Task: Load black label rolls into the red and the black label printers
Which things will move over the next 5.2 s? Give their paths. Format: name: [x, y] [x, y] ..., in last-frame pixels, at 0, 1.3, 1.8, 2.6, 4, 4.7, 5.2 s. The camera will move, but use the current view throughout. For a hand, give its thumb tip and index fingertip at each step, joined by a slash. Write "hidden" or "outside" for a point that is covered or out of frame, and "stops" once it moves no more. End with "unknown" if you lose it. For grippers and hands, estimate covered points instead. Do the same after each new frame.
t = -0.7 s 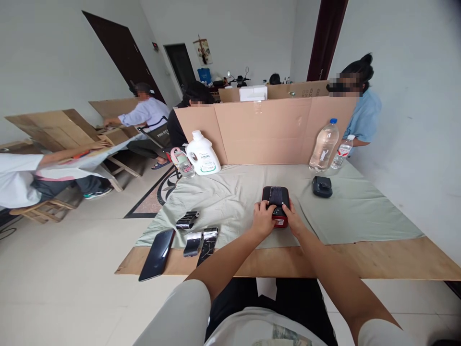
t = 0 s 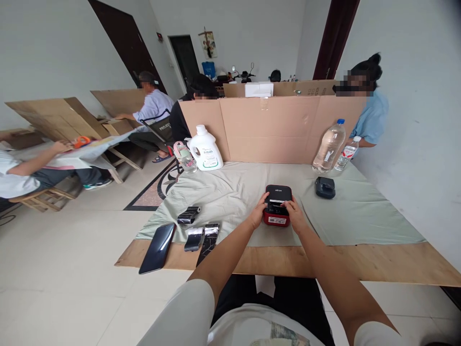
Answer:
black label roll: [210, 239] [210, 239] [210, 239] [210, 239] [284, 200] [285, 196] [283, 200]
black label roll: hidden hidden [275, 203] [247, 209] hidden [206, 219] [206, 219]
left hand: [267, 204]/[268, 193] [265, 202]/[264, 184] [275, 202]/[278, 199] [242, 203]/[244, 199] [271, 202]/[277, 198] [274, 201]/[279, 196] [274, 203]/[276, 202]
right hand: [284, 203]/[279, 204] [280, 210]/[288, 197] [284, 215]/[287, 202] [284, 214]/[288, 201] [267, 219]/[268, 207] [271, 217]/[269, 210] [272, 216]/[270, 210]

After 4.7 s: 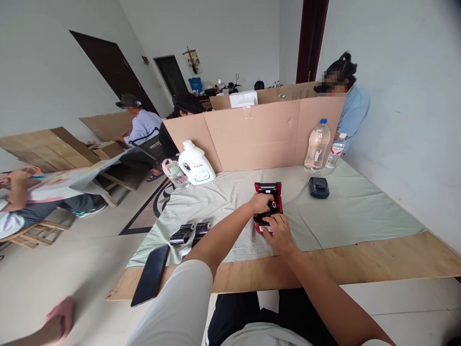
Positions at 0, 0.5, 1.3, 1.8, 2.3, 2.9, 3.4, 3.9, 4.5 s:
red and black label printer: [269, 206] [270, 205] [270, 212] [269, 209] [269, 210] [234, 189] [216, 191] stops
small black label printer: [318, 187] [318, 187] [318, 187] [318, 187] [318, 187] [318, 187] [318, 187] [315, 185] [274, 207]
left hand: [268, 208]/[273, 203] [269, 210]/[271, 208] [265, 203]/[268, 199] [263, 231]/[269, 209] [265, 228]/[267, 208] [233, 200]/[228, 182] [215, 200]/[213, 191] [265, 232]/[265, 217] [269, 254]/[273, 238]
right hand: [265, 226]/[262, 219] [266, 224]/[264, 218] [269, 225]/[265, 220] [271, 226]/[270, 208] [272, 226]/[271, 208] [241, 201]/[242, 188] [225, 205]/[226, 192] [308, 188]/[325, 179] [270, 212]/[282, 198]

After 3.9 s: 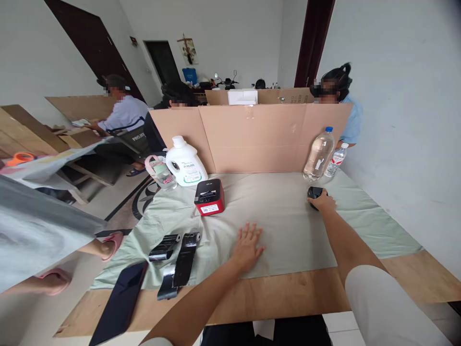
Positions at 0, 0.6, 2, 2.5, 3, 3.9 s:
small black label printer: [316, 195] [273, 219] [265, 235] [266, 235] [266, 232] [268, 231]
left hand: [264, 247]/[263, 229] [268, 274]/[273, 255] [257, 233]/[257, 232] [257, 232]/[257, 233] unknown
right hand: [309, 198]/[326, 190] [270, 225]/[283, 209] [262, 250]/[266, 234] [266, 231]/[267, 225] [273, 214]/[274, 209] [263, 251]/[276, 224]

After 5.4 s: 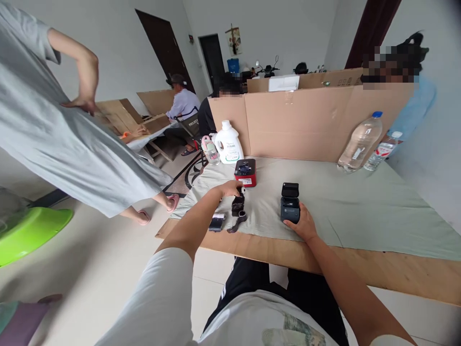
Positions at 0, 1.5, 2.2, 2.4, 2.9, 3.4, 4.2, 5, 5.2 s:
small black label printer: [290, 206] [290, 207] [291, 204] [291, 204] [291, 205] [292, 210] [292, 209] [318, 183] [343, 179]
black label roll: [238, 201] [295, 204] [293, 204] [293, 204] [292, 204] hidden hidden hidden hidden
left hand: [240, 198]/[246, 192] [290, 202]/[293, 197] [291, 204]/[294, 199] [291, 204]/[292, 200] [286, 186]/[291, 181] [287, 198]/[292, 196] [290, 210]/[292, 202] [292, 236]/[298, 224] [291, 238]/[299, 227]
right hand: [284, 219]/[299, 201] [300, 216]/[299, 209] [298, 218]/[296, 213] [297, 218]/[295, 213] [288, 222]/[292, 216] [289, 221]/[292, 214] [287, 219]/[294, 204] [313, 191]/[327, 180] [334, 184]/[351, 177]

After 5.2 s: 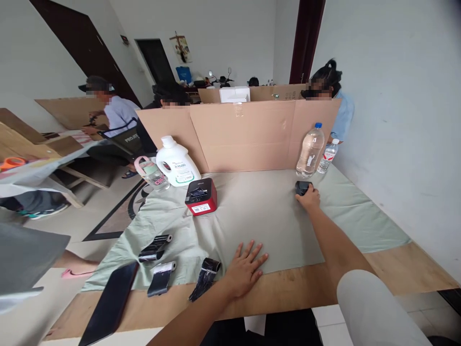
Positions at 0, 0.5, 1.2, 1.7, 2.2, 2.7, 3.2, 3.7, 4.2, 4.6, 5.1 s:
red and black label printer: [202, 196] [202, 196] [213, 195] [262, 222] [261, 224] [262, 223] stops
black label roll: hidden hidden hidden hidden hidden hidden hidden hidden [262, 230] [173, 271] [178, 265]
left hand: [261, 272]/[269, 256] [199, 211]/[202, 210] [200, 195]/[204, 190] [249, 221]/[251, 213] [249, 223]/[250, 209] [248, 230]/[252, 214] [250, 223]/[247, 199] [263, 219]/[265, 216] [260, 216]/[261, 211] [188, 244]/[191, 238] [172, 242]/[174, 235]
right hand: [296, 195]/[309, 185] [270, 194]/[276, 182] [214, 207]/[218, 192] [273, 243]/[274, 220] [268, 220]/[264, 226] [266, 230]/[277, 216] [267, 231]/[278, 217] [280, 231]/[277, 218] stops

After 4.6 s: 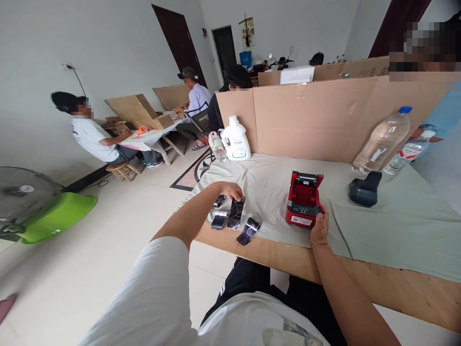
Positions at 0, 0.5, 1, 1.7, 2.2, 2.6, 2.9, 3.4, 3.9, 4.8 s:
red and black label printer: [303, 202] [303, 202] [304, 201] [305, 200] [306, 201] [305, 201] [305, 203] [305, 200] [303, 198] [265, 172]
black label roll: [219, 201] [221, 199] [258, 196] [303, 202] [303, 204] [306, 205] [305, 206] hidden hidden hidden
left hand: [240, 201]/[243, 198] [227, 198]/[229, 194] [247, 195]/[253, 191] [301, 202]/[304, 200] [303, 203]/[304, 200] [307, 183]/[315, 184] [306, 184]/[312, 180] [303, 207]/[306, 199] [302, 208]/[305, 201] [265, 170]/[260, 164]
right hand: [321, 214]/[320, 204] [320, 213]/[319, 204] [320, 213]/[319, 204] [318, 213]/[319, 203] [314, 216]/[321, 204] [305, 217]/[305, 213] [305, 217]/[305, 213] [303, 215]/[311, 202] [303, 206]/[303, 202] [271, 174]/[271, 171]

